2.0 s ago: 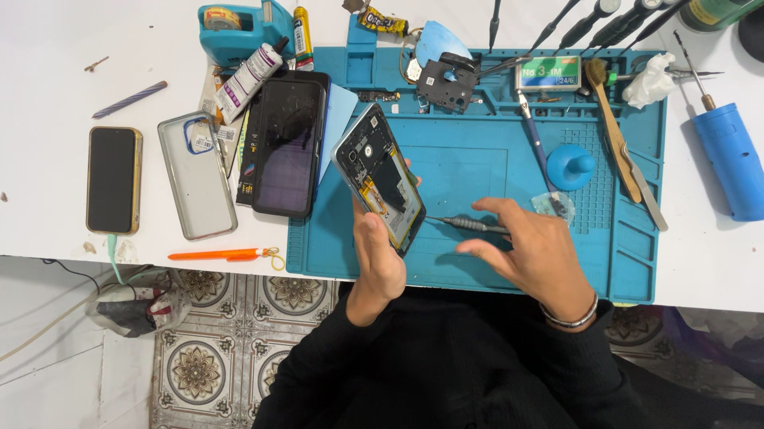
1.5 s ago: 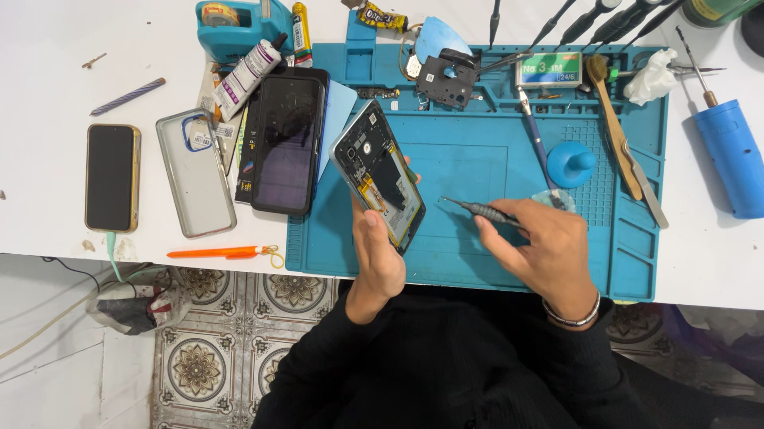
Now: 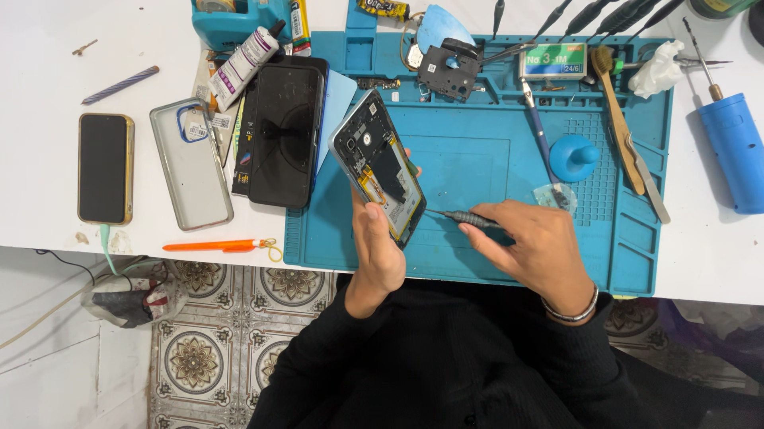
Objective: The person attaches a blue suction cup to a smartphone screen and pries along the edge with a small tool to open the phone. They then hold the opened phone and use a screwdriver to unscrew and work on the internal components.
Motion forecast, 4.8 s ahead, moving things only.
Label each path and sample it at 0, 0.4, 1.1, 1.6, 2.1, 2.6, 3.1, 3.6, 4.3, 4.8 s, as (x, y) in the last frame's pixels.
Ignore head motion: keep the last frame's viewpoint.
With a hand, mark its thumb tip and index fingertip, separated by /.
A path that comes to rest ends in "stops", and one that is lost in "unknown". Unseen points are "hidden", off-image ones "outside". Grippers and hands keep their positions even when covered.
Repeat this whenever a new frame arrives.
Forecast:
opened smartphone with exposed battery: (378, 168) (379, 168) (386, 179) (419, 185) (398, 176) (371, 165) (368, 166) (370, 167) (389, 168) (392, 182)
gray precision screwdriver: (474, 219) (474, 218) (491, 202) (490, 206) (504, 198) (494, 217) (474, 228) (461, 236) (469, 234) (468, 237)
left hand: (370, 206)/(383, 151) (370, 206)/(383, 151) (368, 212)/(388, 156) (372, 209)/(427, 159) (355, 188)/(403, 149) (335, 175)/(385, 140) (326, 171)/(382, 139) (328, 181)/(387, 144) (363, 193)/(402, 156) (376, 222)/(399, 170)
right hand: (466, 229)/(478, 213) (467, 228)/(479, 211) (483, 207)/(498, 198) (478, 211)/(494, 201) (491, 202)/(506, 193) (482, 220)/(493, 210) (469, 239)/(476, 221) (460, 247)/(463, 226) (466, 240)/(473, 226) (471, 248)/(464, 235)

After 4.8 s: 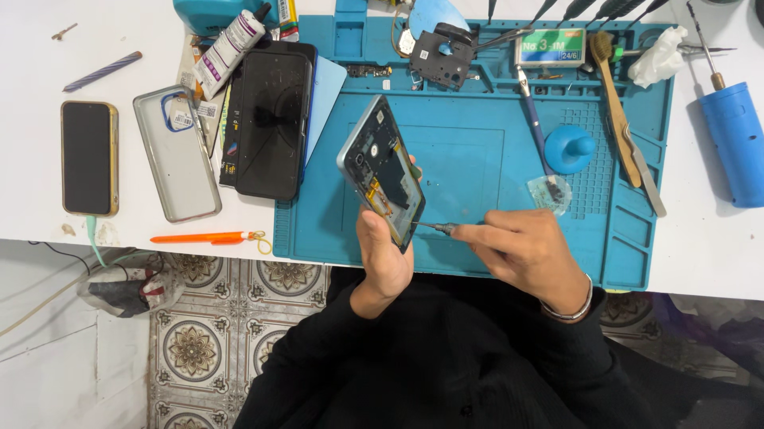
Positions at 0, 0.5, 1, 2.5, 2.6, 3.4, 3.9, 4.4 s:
gray precision screwdriver: (460, 230) (461, 226) (463, 227) (464, 226) (461, 226) (461, 226) (492, 198) (489, 201)
left hand: (365, 214)/(389, 160) (370, 227)/(383, 170) (365, 223)/(378, 162) (356, 220)/(370, 160) (356, 220)/(370, 160) (355, 220)/(369, 159) (355, 221)/(367, 158) (345, 220)/(377, 159)
right hand: (463, 240)/(456, 227) (457, 235)/(467, 205) (454, 254)/(473, 200) (460, 237)/(478, 223) (457, 238)/(475, 222) (459, 241)/(476, 224) (483, 202)/(503, 201) (479, 203)/(500, 200)

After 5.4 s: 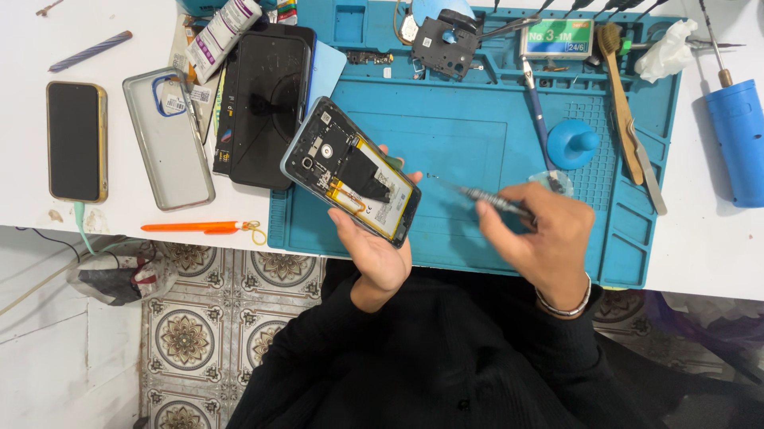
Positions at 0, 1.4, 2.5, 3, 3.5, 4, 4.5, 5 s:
opened smartphone with exposed battery: (352, 172) (367, 166) (351, 169) (349, 169) (352, 168) stops
gray precision screwdriver: (494, 200) (458, 249) (473, 238) (464, 248) (458, 246) (461, 239) stops
left hand: (326, 211)/(352, 150) (348, 211)/(365, 149) (336, 217)/(340, 156) (334, 217)/(346, 155) (337, 216)/(347, 156) stops
right hand: (480, 205)/(499, 200) (454, 265)/(461, 239) (454, 254)/(472, 217) (475, 252)/(463, 239) (467, 250)/(456, 236) (459, 261)/(461, 200) (462, 271)/(469, 208) (464, 258)/(464, 220)

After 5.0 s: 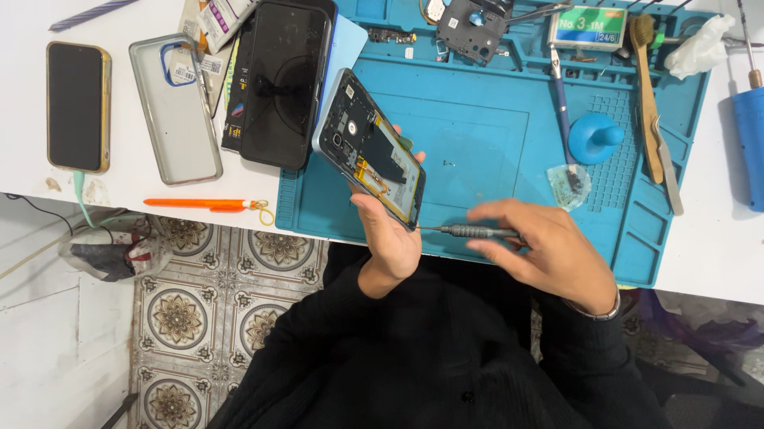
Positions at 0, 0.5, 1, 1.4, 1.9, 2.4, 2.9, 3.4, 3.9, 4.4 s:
opened smartphone with exposed battery: (370, 149) (366, 154) (393, 153) (380, 156) (375, 152) (378, 153) (381, 153) (375, 153) stops
gray precision screwdriver: (473, 231) (504, 198) (504, 197) (509, 200) (474, 243) (470, 240) stops
left hand: (353, 199)/(358, 135) (338, 201)/(370, 133) (370, 201)/(391, 138) (357, 205)/(380, 137) (340, 195)/(384, 133) (341, 207)/(370, 138) (347, 210)/(370, 136) (344, 206)/(366, 136) (341, 202)/(365, 134) (342, 201)/(369, 133)
right hand: (474, 249)/(476, 210) (495, 207)/(507, 193) (493, 206)/(506, 192) (503, 206)/(514, 195) (468, 252)/(472, 232) (462, 248)/(469, 231) (461, 256)/(467, 236) (456, 256)/(458, 236) stops

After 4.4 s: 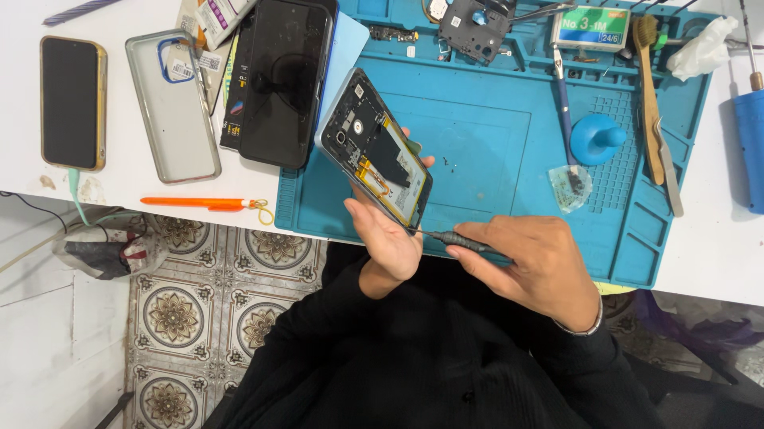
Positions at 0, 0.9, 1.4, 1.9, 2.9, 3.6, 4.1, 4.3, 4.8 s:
opened smartphone with exposed battery: (375, 151) (380, 150) (381, 149) (380, 149) (379, 150) (380, 150) (386, 149) (387, 149) (392, 151)
gray precision screwdriver: (466, 242) (469, 236) (472, 235) (471, 233) (490, 213) (456, 248) (430, 261) (428, 261) (433, 246)
left hand: (342, 200)/(370, 132) (351, 195)/(371, 130) (356, 192)/(368, 128) (358, 191)/(370, 128) (346, 196)/(366, 127) (341, 198)/(367, 126) (350, 200)/(374, 132) (354, 199)/(381, 130) (370, 191)/(392, 130)
right hand: (455, 256)/(464, 233) (466, 248)/(482, 195) (462, 261)/(486, 198) (459, 260)/(488, 197) (488, 221)/(493, 210) (440, 224)/(430, 222) (417, 237)/(423, 224) (420, 235)/(424, 223) (421, 227)/(427, 218)

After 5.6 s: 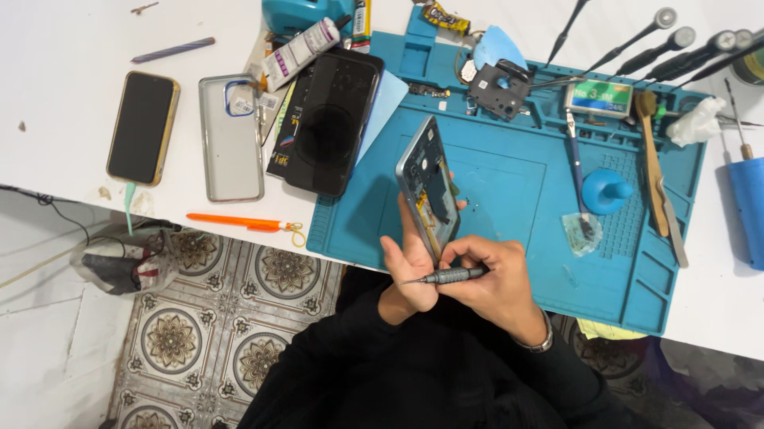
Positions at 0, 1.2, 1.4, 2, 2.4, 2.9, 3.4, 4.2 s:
opened smartphone with exposed battery: (429, 191) (382, 196) (384, 195) (387, 195) (387, 194) (387, 194) (402, 194) (386, 201)
gray precision screwdriver: (451, 275) (493, 202) (513, 212) (506, 219) (529, 222) (507, 224) (535, 214) (503, 218)
left hand: (375, 237)/(426, 171) (356, 229)/(380, 174) (357, 227)/(381, 172) (362, 224)/(386, 171) (363, 221)/(388, 169) (365, 219)/(391, 169) (374, 218)/(412, 169) (348, 229)/(383, 172)
right hand: (437, 276)/(449, 262) (485, 207)/(488, 202) (504, 218)/(514, 209) (502, 226)/(512, 212) (520, 234)/(528, 211) (500, 235)/(501, 215) (525, 222)/(531, 207) (498, 228)/(503, 213)

